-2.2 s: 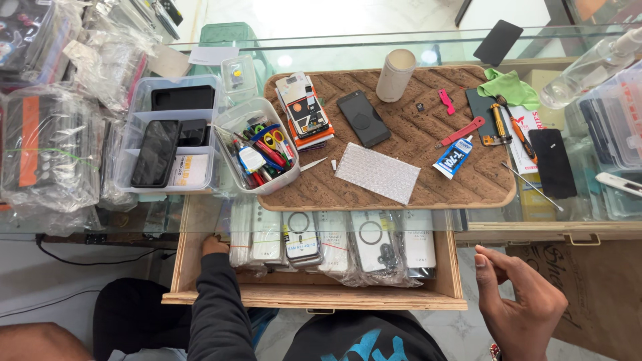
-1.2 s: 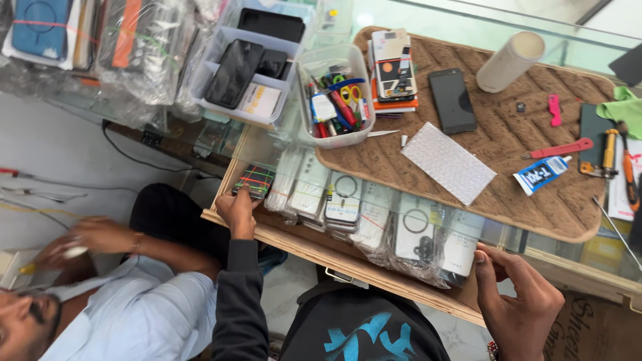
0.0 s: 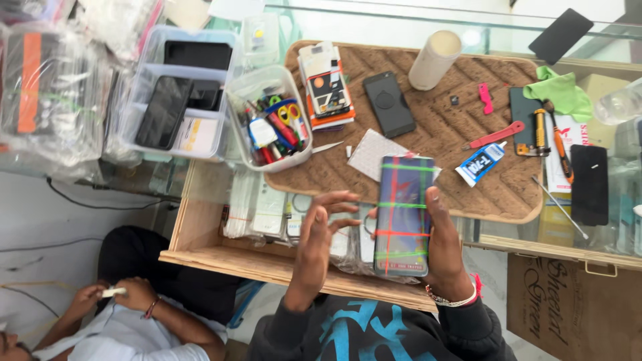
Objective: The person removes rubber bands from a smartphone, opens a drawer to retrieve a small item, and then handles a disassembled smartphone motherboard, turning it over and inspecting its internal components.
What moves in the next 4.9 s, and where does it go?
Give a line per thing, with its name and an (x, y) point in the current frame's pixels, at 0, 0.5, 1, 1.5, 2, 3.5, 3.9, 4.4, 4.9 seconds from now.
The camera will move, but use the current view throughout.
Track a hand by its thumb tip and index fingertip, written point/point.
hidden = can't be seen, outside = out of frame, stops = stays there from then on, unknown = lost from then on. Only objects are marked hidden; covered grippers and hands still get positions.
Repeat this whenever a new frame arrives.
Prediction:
smartphone wrapped in rubber bands: (404, 216) (389, 187) (401, 156) (426, 137) (425, 121) (404, 110) (414, 113) (420, 119) (425, 116)
left hand: (327, 212)/(351, 195) (347, 159)/(406, 153) (348, 131)/(424, 132) (376, 114)/(449, 115) (377, 96)/(445, 99) (371, 84)/(403, 82) (385, 87)/(424, 85) (390, 91)/(429, 91) (400, 85)/(435, 86)
right hand: (434, 191)/(390, 187) (507, 165)/(487, 137) (500, 151)/(494, 136) (499, 147)/(504, 131) (481, 134)/(483, 125) (460, 143)/(454, 140) (438, 146)/(459, 119) (441, 155)/(458, 135) (438, 162)/(460, 138)

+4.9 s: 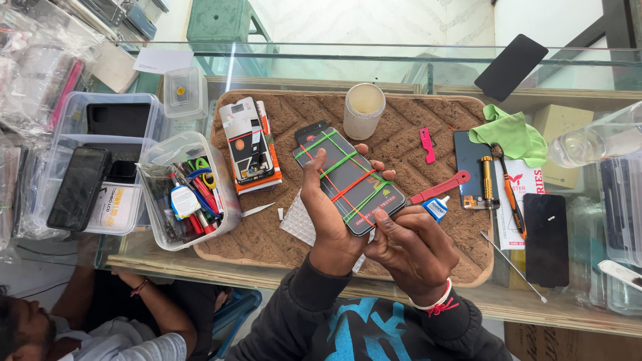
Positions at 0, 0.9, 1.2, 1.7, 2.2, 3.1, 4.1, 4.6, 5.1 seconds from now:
smartphone wrapped in rubber bands: (349, 182) (330, 173) (330, 172) (326, 173) (319, 175) (337, 178) (285, 224) (240, 242) (228, 272)
left hand: (317, 151)/(358, 147) (293, 150)/(326, 137) (292, 151)/(328, 136) (285, 157)/(315, 131) (287, 168)/(310, 133) (310, 163)/(344, 140) (236, 227)/(283, 178) (185, 247)/(244, 199) (171, 263)/(245, 230)
right hand: (361, 237)/(380, 213) (379, 234)/(378, 225) (375, 239)/(381, 218) (375, 238)/(377, 220) (374, 235)/(380, 220) (380, 235)/(398, 218) (326, 291)/(353, 260) (269, 303)/(309, 271) (245, 330)/(271, 295)

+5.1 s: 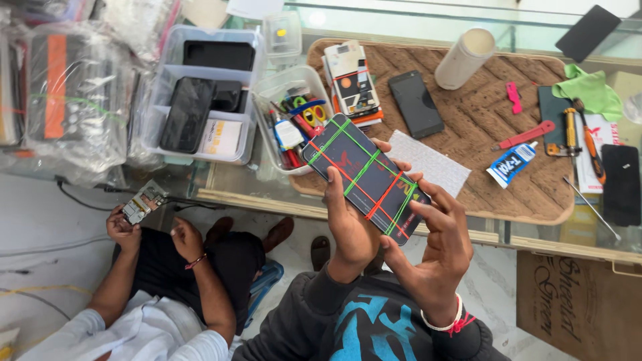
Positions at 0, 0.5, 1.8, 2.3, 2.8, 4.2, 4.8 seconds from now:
smartphone wrapped in rubber bands: (367, 180) (330, 190) (246, 278) (225, 282) (230, 261) hidden hidden
wooden drawer of phone cases: (326, 213) (326, 213) (356, 205) (361, 225) (342, 252) stops
left hand: (319, 168)/(381, 145) (279, 190)/(335, 154) (205, 269)/(244, 246) (192, 256)/(231, 241) (226, 241)/(241, 242) (258, 192)/(248, 184) (255, 194)/(247, 188)
right hand: (378, 236)/(413, 200) (346, 269)/(341, 245) (347, 244)/(354, 219) (344, 285)/(348, 262) (345, 337)/(340, 311) (367, 282)/(366, 273) (365, 282)/(366, 273)

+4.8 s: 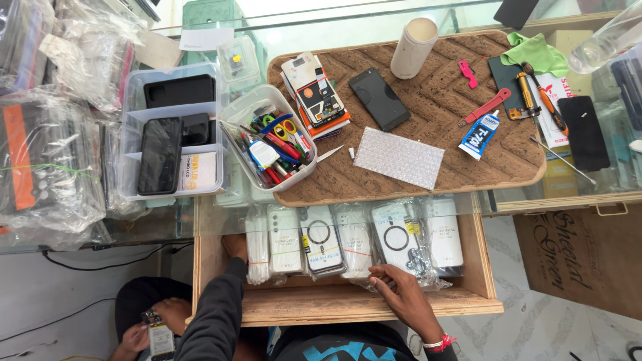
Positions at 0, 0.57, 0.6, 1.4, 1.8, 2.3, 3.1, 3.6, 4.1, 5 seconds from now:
wooden drawer of phone cases: (341, 256) (341, 256) (341, 256) (337, 228) (341, 217) (334, 214) stops
black smartphone with exposed battery and board: (379, 99) (379, 99) (379, 99) (379, 99) (379, 99) (379, 99) (393, 91) (382, 106) (388, 106) (395, 105)
white cylindrical container: (413, 48) (413, 48) (413, 48) (413, 48) (413, 48) (413, 48) (413, 48) (413, 48) (390, 25) (437, 12)
left hand: (246, 219)/(237, 214) (242, 226)/(241, 216) (244, 226)/(241, 214) (332, 278)/(332, 265) (393, 247)/(392, 236) (407, 203)/(408, 198) (376, 122)/(371, 119) (358, 103)/(374, 97) (359, 104)/(379, 97) (366, 105)/(393, 96)
right hand: (371, 280)/(371, 271) (369, 283)/(372, 270) (369, 282)/(372, 269) (411, 224)/(431, 217) (400, 207)/(409, 199) (398, 143)/(405, 128) (412, 107)/(405, 97) (434, 33)/(453, 21) (395, 30)/outside (437, 31)/outside

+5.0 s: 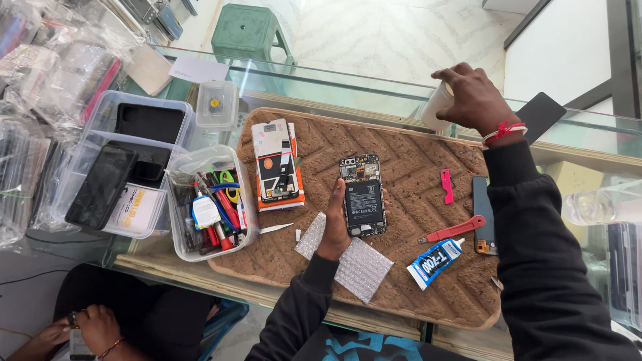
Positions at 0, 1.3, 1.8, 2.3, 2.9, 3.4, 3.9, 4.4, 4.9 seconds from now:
black smartphone with exposed battery and board: (362, 195) (362, 195) (362, 196) (362, 196) (363, 196) (363, 194) (368, 189) (360, 160) (362, 165)
white cylindrical container: (439, 105) (466, 101) (476, 100) stops
left hand: (338, 181)/(372, 177) (332, 180)/(371, 175) (332, 181)/(371, 177) (333, 181)/(371, 176) (336, 181)/(373, 177) (335, 179)/(373, 174) (339, 172)/(378, 165) (334, 143)/(374, 139) (335, 148)/(373, 144)
right hand: (440, 121)/(433, 77) (453, 110)/(464, 63) (429, 124)/(428, 117) (434, 129)/(431, 124) (399, 114)/(395, 113) (405, 118)/(405, 124) (419, 176)/(414, 168) (430, 178)/(423, 180) (425, 183)/(420, 179)

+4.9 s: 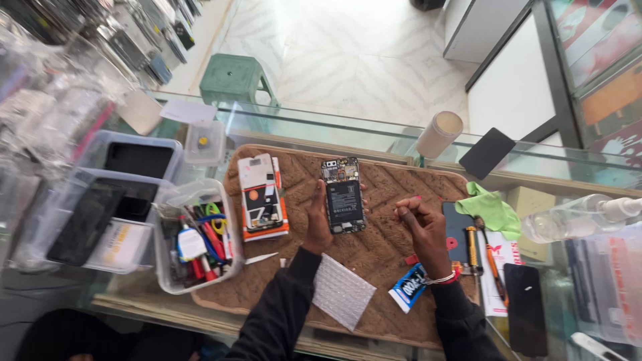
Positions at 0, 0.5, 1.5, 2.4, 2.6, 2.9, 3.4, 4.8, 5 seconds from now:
right hand: (402, 210)/(397, 207) (401, 211)/(396, 212) (405, 215)/(400, 215) (413, 211)/(405, 212) (410, 211)/(405, 208) (411, 210)/(407, 204) (406, 214)/(405, 209) (408, 216)/(408, 216) (411, 215)/(410, 218)

